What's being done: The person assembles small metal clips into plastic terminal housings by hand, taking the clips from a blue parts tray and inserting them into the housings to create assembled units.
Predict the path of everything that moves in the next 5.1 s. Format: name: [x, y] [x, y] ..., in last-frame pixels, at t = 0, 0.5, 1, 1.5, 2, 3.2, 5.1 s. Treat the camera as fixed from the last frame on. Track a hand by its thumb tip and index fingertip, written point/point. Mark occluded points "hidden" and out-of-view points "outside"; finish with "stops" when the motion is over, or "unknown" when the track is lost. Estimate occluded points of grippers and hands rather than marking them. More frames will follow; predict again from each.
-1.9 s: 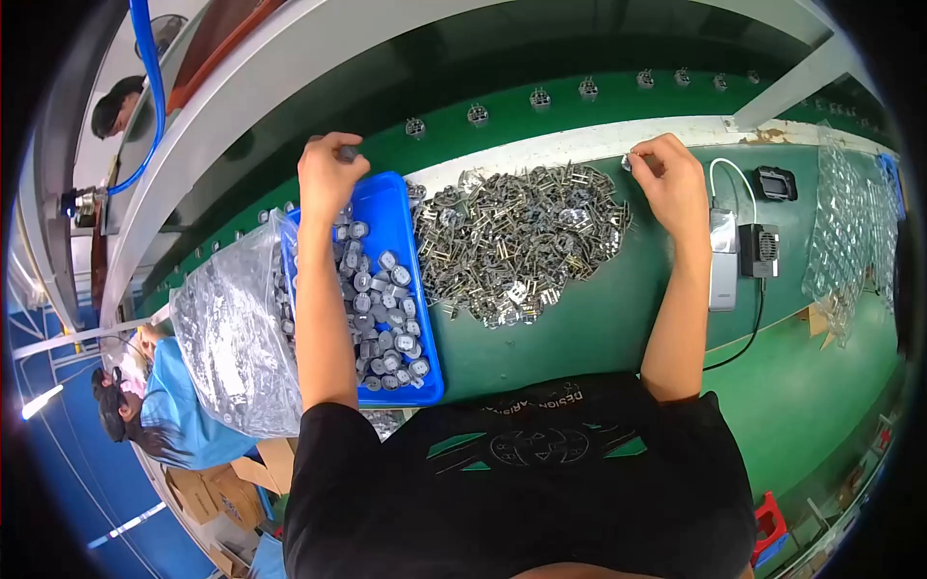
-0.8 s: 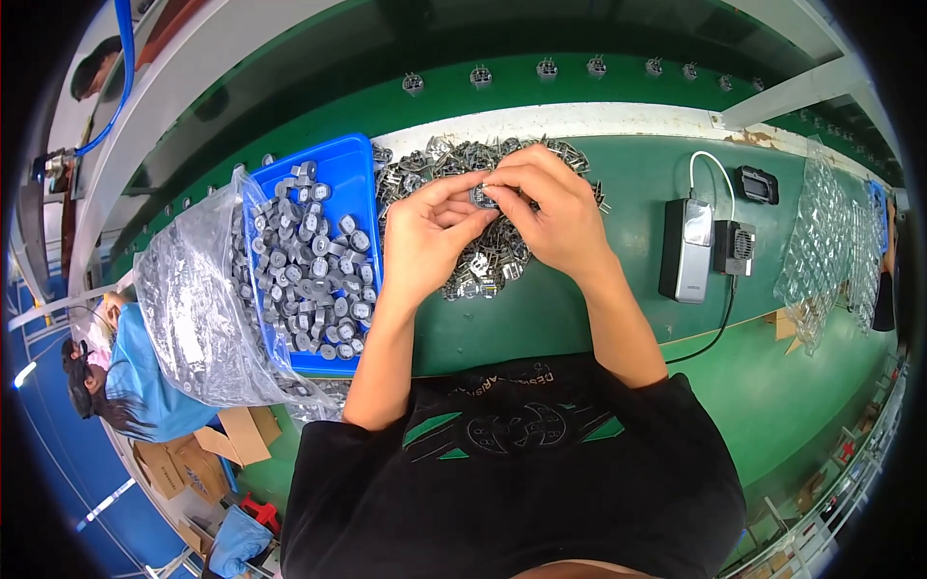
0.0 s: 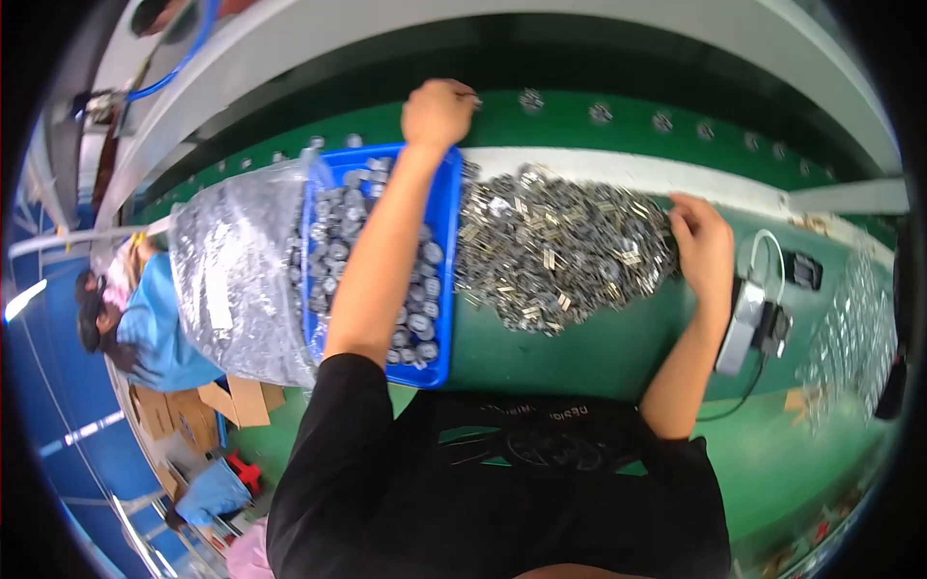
grey plastic housing: [472, 100] [510, 102] stops
pronged metal clip: [475, 98] [510, 96] stops
grey plastic housing: hidden hidden [393, 197] [460, 208] [521, 260] [479, 97] [608, 125]
pronged metal clip: hidden [707, 204] [662, 214] [574, 256] [551, 263] [481, 93] [610, 120]
grey plastic housing: [353, 140] [353, 140] [353, 140] [353, 140] [353, 140] hidden [544, 255]
left hand: [471, 100]/[468, 93] [388, 190]/[383, 185] [401, 204]/[402, 177] [467, 218]/[466, 183] [543, 276]/[549, 236] [465, 88]/[470, 86] [511, 245]/[531, 216]
right hand: [676, 217]/[675, 199] [714, 207]/[706, 189] [667, 213]/[661, 203] [590, 257]/[586, 247] [566, 254]/[568, 246] [662, 206]/[660, 182] [575, 262]/[575, 248]

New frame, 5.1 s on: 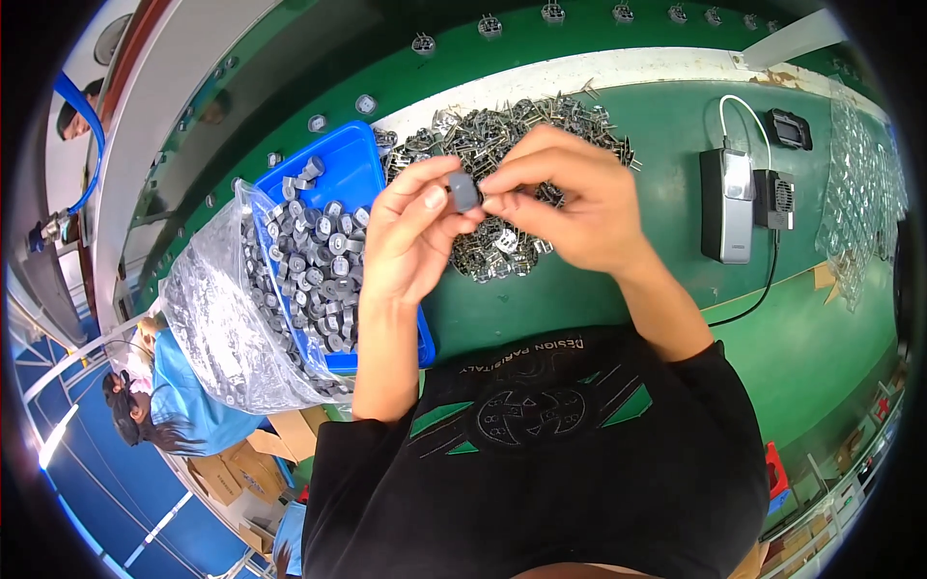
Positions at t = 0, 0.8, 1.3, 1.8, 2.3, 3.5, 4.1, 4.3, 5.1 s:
grey plastic housing: [462, 191] [496, 214] [500, 218] [497, 191] [489, 184] [443, 16] stops
pronged metal clip: [485, 195] [503, 212] [507, 214] [505, 193] [491, 178] [445, 9] stops
grey plastic housing: [365, 104] [365, 104] [365, 104] [365, 104] [365, 104] [485, 93] [516, 135] [516, 141] [374, 66]
pronged metal clip: hidden hidden hidden hidden hidden [554, 105] [520, 137] [520, 142] hidden
left hand: [435, 194]/[448, 157] [471, 212]/[499, 173] [476, 212]/[506, 179] [504, 212]/[495, 160] [483, 184]/[481, 150] [469, 113]/[473, 81] [510, 166]/[512, 123] [510, 167]/[512, 124] [367, 62]/[364, 52]
right hand: [505, 187]/[494, 171] [515, 201]/[509, 187] [509, 209]/[505, 198] [507, 183]/[504, 174] [518, 158]/[494, 139] [552, 113]/[553, 97] [523, 139]/[520, 129] [520, 141]/[517, 129] [572, 99]/[566, 91]

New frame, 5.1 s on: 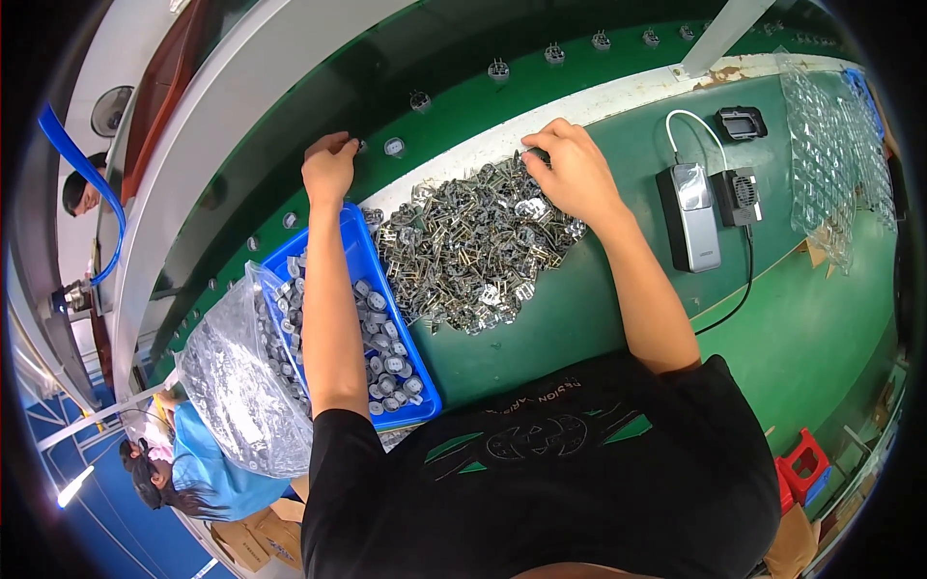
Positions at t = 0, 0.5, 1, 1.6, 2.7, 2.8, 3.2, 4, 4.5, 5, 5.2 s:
grey plastic housing: [358, 146] [403, 120] [494, 78] stops
grey plastic housing: [394, 146] [405, 142] [456, 176] [476, 188] [482, 200] [481, 201] [423, 170] [427, 134] [431, 104] stops
pronged metal clip: hidden [528, 154] [517, 161] [498, 173] [481, 200] [480, 201] [424, 168] [428, 128] [431, 100] stops
grey plastic housing: [389, 156] [389, 156] [389, 156] [389, 156] [389, 156] [389, 156] [389, 156] [410, 143] [447, 167] [451, 203] [458, 208]
pronged metal clip: hidden hidden hidden hidden hidden hidden hidden [504, 142] [467, 186] [466, 195] [464, 208]
left hand: [352, 142]/[348, 132] [406, 157]/[408, 130] [466, 192]/[461, 158] [485, 206]/[484, 170] [485, 223]/[495, 180] [486, 221]/[494, 179] [422, 173]/[425, 153] [413, 152]/[415, 124] [458, 175]/[454, 150] [471, 225]/[464, 181] [479, 226]/[470, 183]
right hand: [533, 153]/[528, 146] [527, 160]/[524, 148] [524, 162]/[523, 155] [521, 173]/[519, 168] [496, 192]/[503, 187] [495, 192]/[502, 187] [533, 147]/[527, 135] [517, 144]/[504, 125] [480, 197]/[473, 182] [482, 198]/[480, 186] [477, 203]/[476, 191]

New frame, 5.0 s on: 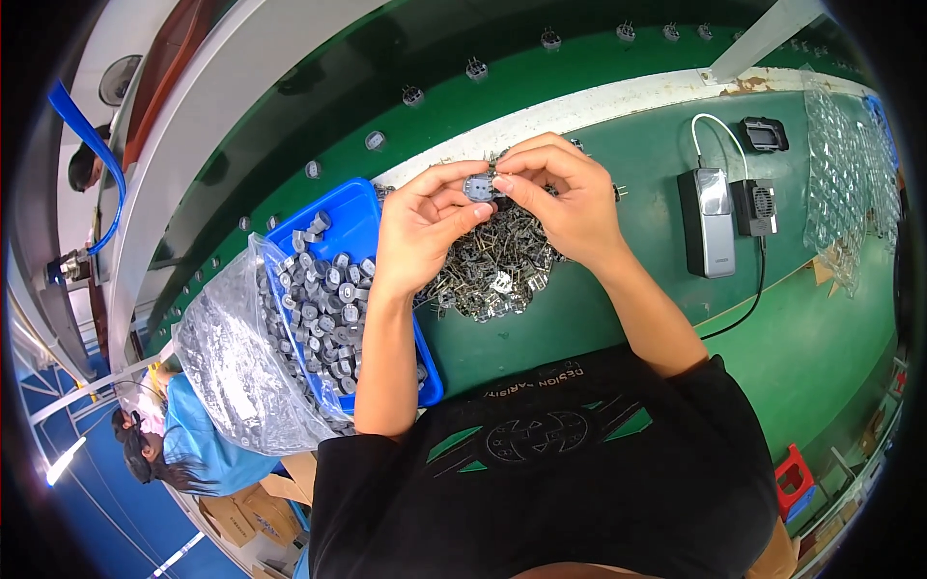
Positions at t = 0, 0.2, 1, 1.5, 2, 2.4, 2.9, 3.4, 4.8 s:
grey plastic housing: [478, 187] [487, 192] [423, 116] [414, 112] [403, 108] stops
pronged metal clip: [495, 179] [491, 192] [418, 116] [412, 112] [406, 108] stops
grey plastic housing: [375, 140] [375, 140] [375, 140] [375, 140] [419, 124] [511, 228] [510, 254] [437, 146] [459, 101]
pronged metal clip: hidden hidden hidden hidden [622, 201] [538, 225] [523, 253] [441, 140] [459, 97]
grey plastic housing: [313, 169] [313, 169] [313, 169] [313, 169] [313, 169] [313, 169] [313, 169] [313, 169] [495, 187]
left hand: [487, 211]/[483, 165] [495, 213]/[490, 167] [401, 117]/[402, 106] [389, 109]/[375, 100] [417, 135]/[407, 108] [522, 246]/[526, 199] [522, 272]/[538, 223] [442, 149]/[442, 133] [498, 204]/[497, 166]
right hand: [502, 183]/[501, 171] [496, 189]/[497, 176] [611, 175]/[617, 162] [619, 198]/[623, 188] [622, 208]/[628, 197] [556, 226]/[560, 215] [533, 247]/[533, 237] [611, 167]/[616, 148] [552, 188]/[546, 177]

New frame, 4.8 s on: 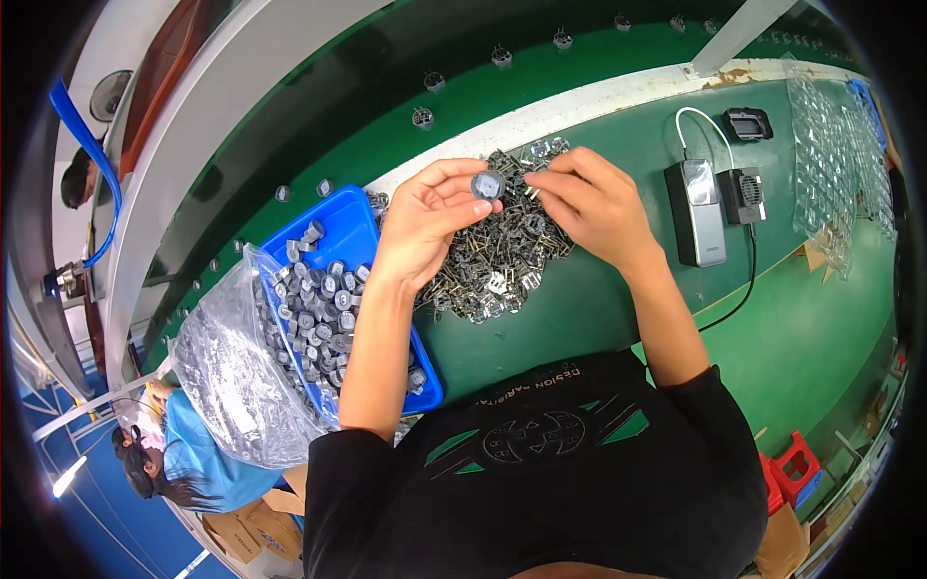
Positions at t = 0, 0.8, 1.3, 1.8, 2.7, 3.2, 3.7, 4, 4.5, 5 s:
grey plastic housing: [487, 185] [481, 199] [377, 126] [425, 101] stops
pronged metal clip: [530, 185] [482, 199] [380, 123] [426, 97] stops
grey plastic housing: [324, 187] [324, 187] [332, 172] [336, 165] [493, 184] [510, 193] [515, 179] [399, 133] [445, 115] [445, 115]
pronged metal clip: hidden hidden hidden [538, 168] [533, 164] [512, 196] [508, 180] [402, 130] [470, 89] [470, 89]
grey plastic housing: [282, 193] [282, 193] [282, 193] [282, 193] [282, 193] [282, 193] [282, 193] [320, 161] [347, 142] [375, 133]
left hand: [490, 205]/[487, 169] [489, 212]/[483, 179] [370, 123]/[363, 122] [354, 162]/[339, 159] [490, 211]/[495, 167] [506, 226]/[514, 181] [482, 196]/[487, 164] [371, 134]/[369, 124] [336, 146]/[324, 130] [382, 142]/[367, 124]
right hand: [542, 188]/[536, 177] [502, 198]/[493, 186] [521, 202]/[538, 199] [544, 166]/[540, 165] [531, 176]/[523, 146] [517, 196]/[511, 182] [533, 180]/[518, 164] [581, 133]/[569, 120] [565, 160]/[551, 145] [578, 156]/[567, 137]

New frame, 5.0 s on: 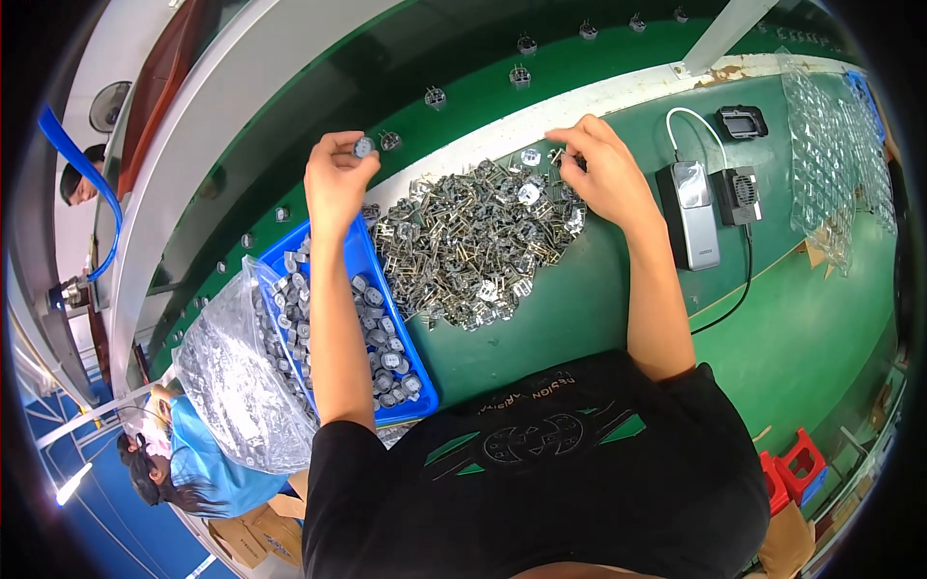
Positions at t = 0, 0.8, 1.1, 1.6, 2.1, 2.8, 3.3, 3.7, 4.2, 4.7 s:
grey plastic housing: [364, 146] [458, 196] [477, 201] [491, 206] [459, 196] [393, 133] stops
pronged metal clip: [558, 153] [494, 207] [498, 194] [496, 206] [461, 192] [392, 128] stops
grey plastic housing: [282, 213] [282, 213] [282, 213] [282, 213] [282, 213] [315, 185] [326, 176] [358, 161] [469, 196] [502, 208]
pronged metal clip: hidden [572, 146] [572, 146] [572, 146] [572, 146] [567, 143] [530, 150] [533, 150] [493, 187] [496, 213]
left hand: [373, 154]/[357, 136] [450, 207]/[453, 176] [473, 218]/[463, 182] [491, 230]/[476, 191] [446, 195]/[444, 175] [348, 150]/[352, 136] [333, 180]/[321, 169] [365, 166]/[359, 148] [462, 216]/[465, 186] [496, 232]/[495, 195]
right hand: [566, 161]/[554, 142] [512, 211]/[490, 180] [501, 203]/[487, 178] [503, 203]/[499, 192] [529, 185]/[510, 165] [582, 140]/[563, 113] [552, 146]/[550, 132] [547, 153]/[544, 140] [506, 189]/[501, 174] [498, 208]/[500, 204]

